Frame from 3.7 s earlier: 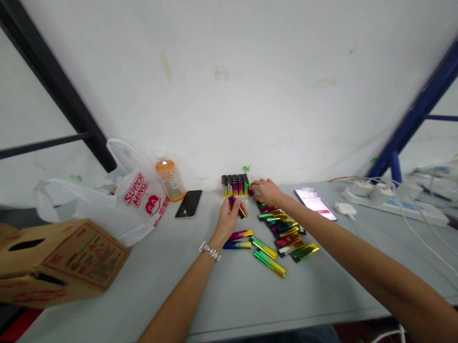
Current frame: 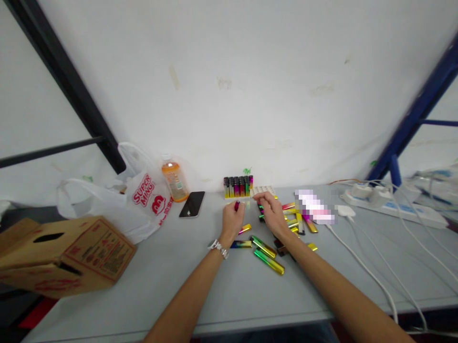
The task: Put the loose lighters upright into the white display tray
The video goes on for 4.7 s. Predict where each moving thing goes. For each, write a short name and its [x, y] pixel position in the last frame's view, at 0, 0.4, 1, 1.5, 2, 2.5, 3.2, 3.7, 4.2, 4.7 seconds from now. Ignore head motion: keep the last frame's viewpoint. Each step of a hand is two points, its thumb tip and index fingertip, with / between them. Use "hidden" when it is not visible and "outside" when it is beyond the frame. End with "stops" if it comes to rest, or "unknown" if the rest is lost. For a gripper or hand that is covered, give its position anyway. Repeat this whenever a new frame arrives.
pink and gold lighter: [237, 207] [237, 207] [247, 207] [260, 186] [254, 181] stops
pink and gold lighter: [243, 229] [243, 229] [243, 229] [242, 225] [241, 213] [244, 206] [239, 205] [239, 207] [240, 207] [252, 210]
left hand: [242, 202]/[240, 213] [244, 201]/[241, 214] [245, 200]/[249, 207] [248, 227]/[243, 222] [249, 212]/[246, 212] [249, 206]/[245, 201] [245, 197]/[243, 202] [247, 201]/[244, 214] [247, 201]/[244, 214] unknown
right hand: [261, 197]/[254, 199] [260, 199]/[253, 200] [247, 204]/[247, 203] [261, 182]/[262, 180] [255, 178]/[252, 178] [256, 182]/[255, 173] [259, 193]/[256, 196] [256, 195]/[251, 201] [255, 196]/[251, 203] [250, 204]/[250, 203]

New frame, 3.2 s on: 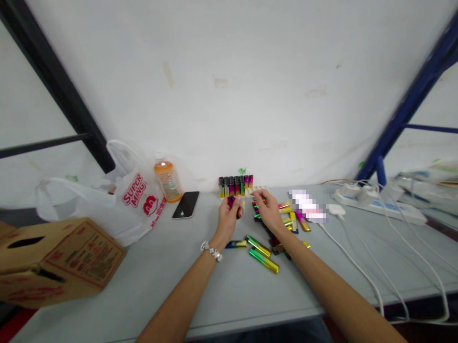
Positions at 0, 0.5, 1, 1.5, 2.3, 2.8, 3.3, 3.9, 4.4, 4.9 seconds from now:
pink and gold lighter: [235, 205] [235, 207] [235, 207] [247, 210] [258, 180] stops
green and gold lighter: hidden hidden hidden hidden [260, 215] [248, 207] [243, 204] [243, 207] [239, 207] [246, 211]
left hand: [241, 196]/[238, 202] [243, 201]/[240, 214] [243, 201]/[240, 214] unknown
right hand: [255, 193]/[251, 196] [252, 195]/[247, 201] [251, 196]/[246, 202] [246, 204]/[245, 202] [257, 175]/[256, 177] [255, 175]/[254, 176] [255, 177]/[254, 174] [254, 183]/[255, 174] [264, 194]/[255, 199] [247, 204]/[247, 202]

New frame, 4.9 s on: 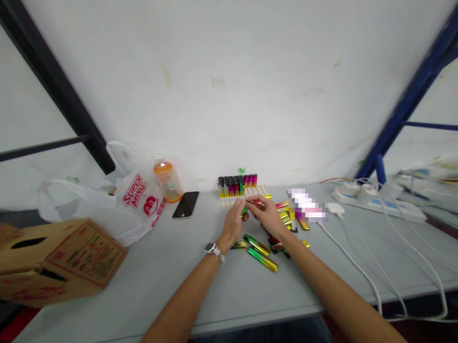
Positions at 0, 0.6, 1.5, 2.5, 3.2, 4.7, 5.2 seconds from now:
green and gold lighter: [245, 211] [263, 184] [260, 180] stops
blue and gold lighter: [238, 245] [238, 245] [242, 203] [244, 194] [268, 197] [265, 179] [265, 179]
green and gold lighter: [257, 245] [257, 245] [257, 245] [257, 245] [262, 241] [241, 210] [241, 209]
left hand: [243, 201]/[246, 211] [247, 241]/[241, 231] [246, 201]/[242, 201] [241, 198]/[238, 199] [263, 239]/[259, 231] [242, 198]/[244, 202] [238, 195]/[247, 215]
right hand: [245, 203]/[246, 202] [263, 181]/[265, 181] [259, 178]/[257, 174] [246, 190]/[243, 194] [265, 188]/[264, 201] [265, 178]/[262, 176] [266, 181]/[263, 172]

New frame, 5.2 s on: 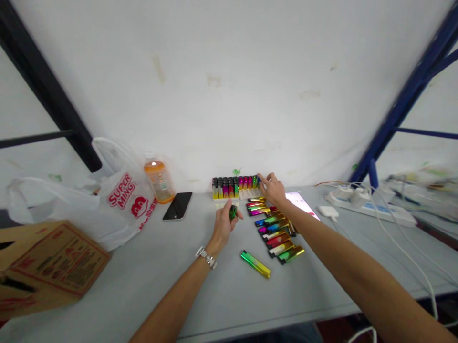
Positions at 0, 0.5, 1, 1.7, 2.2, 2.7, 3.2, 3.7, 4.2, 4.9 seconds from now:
blue and gold lighter: [260, 181] [259, 180] [259, 180] [250, 182] stops
green and gold lighter: [233, 212] [234, 212] [233, 211] [232, 211] [225, 209] [225, 209] [225, 210] [238, 206] [237, 185] [233, 187]
green and gold lighter: [255, 264] [255, 264] [255, 264] [255, 264] [255, 264] [255, 264] [255, 264] [255, 264] [257, 266] [230, 215]
left hand: [232, 197]/[241, 218] [234, 199]/[239, 219] [234, 198]/[238, 217] [233, 199]/[236, 217] [224, 197]/[228, 214] [223, 201]/[226, 214] [222, 199]/[227, 213] [234, 204]/[236, 198] [249, 263]/[247, 252] [231, 208]/[227, 206]
right hand: [261, 183]/[258, 174] [260, 180]/[259, 177] [260, 180]/[260, 177] [255, 191]/[256, 193] [250, 193]/[252, 194] [246, 197]/[240, 193] [238, 204]/[236, 204] [238, 199]/[238, 199] [237, 184]/[236, 182] [234, 185]/[231, 178]

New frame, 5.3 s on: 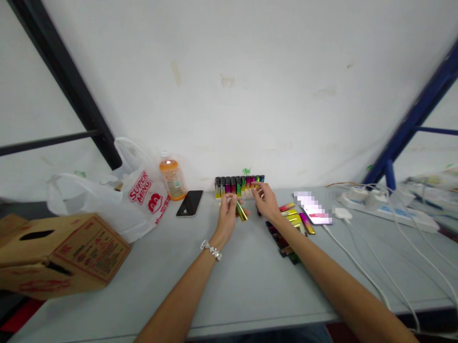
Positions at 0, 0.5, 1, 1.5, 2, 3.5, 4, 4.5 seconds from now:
green and gold lighter: [240, 210] [243, 211] [241, 209] [245, 211] [251, 183] stops
pink and gold lighter: hidden hidden hidden hidden [266, 212] [236, 205] stops
left hand: [238, 196]/[236, 198] [253, 210]/[244, 194] [250, 208]/[242, 194] [253, 212]/[242, 193] [267, 227]/[271, 221] [243, 198]/[242, 205] [244, 204]/[240, 217] [244, 201]/[240, 216]
right hand: [253, 189]/[251, 184] [258, 195]/[252, 197] [259, 194]/[253, 197] [246, 205]/[247, 204] [253, 182]/[251, 181] [256, 195]/[252, 195] [253, 178]/[250, 180] [261, 192]/[257, 197]

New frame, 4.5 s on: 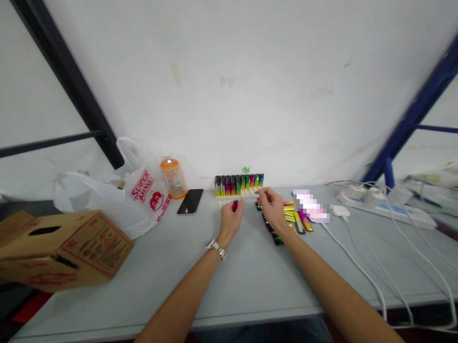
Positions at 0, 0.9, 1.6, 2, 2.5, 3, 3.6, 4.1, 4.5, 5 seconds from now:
pink and gold lighter: [235, 206] [256, 188] [253, 182] stops
green and gold lighter: hidden [263, 206] [263, 207] [259, 209] [255, 212] hidden hidden [230, 214] [228, 211] [223, 214]
pile of colourful lighters: [286, 222] [286, 222] [286, 222] [286, 222] [286, 224] [292, 224] [270, 223] [265, 227] [252, 221] [248, 219]
left hand: [242, 199]/[238, 214] [249, 212]/[250, 203] [252, 216]/[260, 210] [251, 215]/[254, 212] [250, 216]/[249, 216] [292, 228]/[283, 204] [272, 233]/[268, 207] [279, 255]/[268, 211] [262, 240]/[255, 208] [224, 218]/[219, 216]
right hand: [259, 190]/[255, 195] [259, 184]/[261, 184] [254, 179]/[252, 179] [253, 180]/[251, 175] [265, 203]/[265, 198] [286, 209]/[279, 204] [264, 211]/[265, 204] [265, 201]/[262, 198] [256, 201]/[253, 199] [256, 194]/[255, 190]

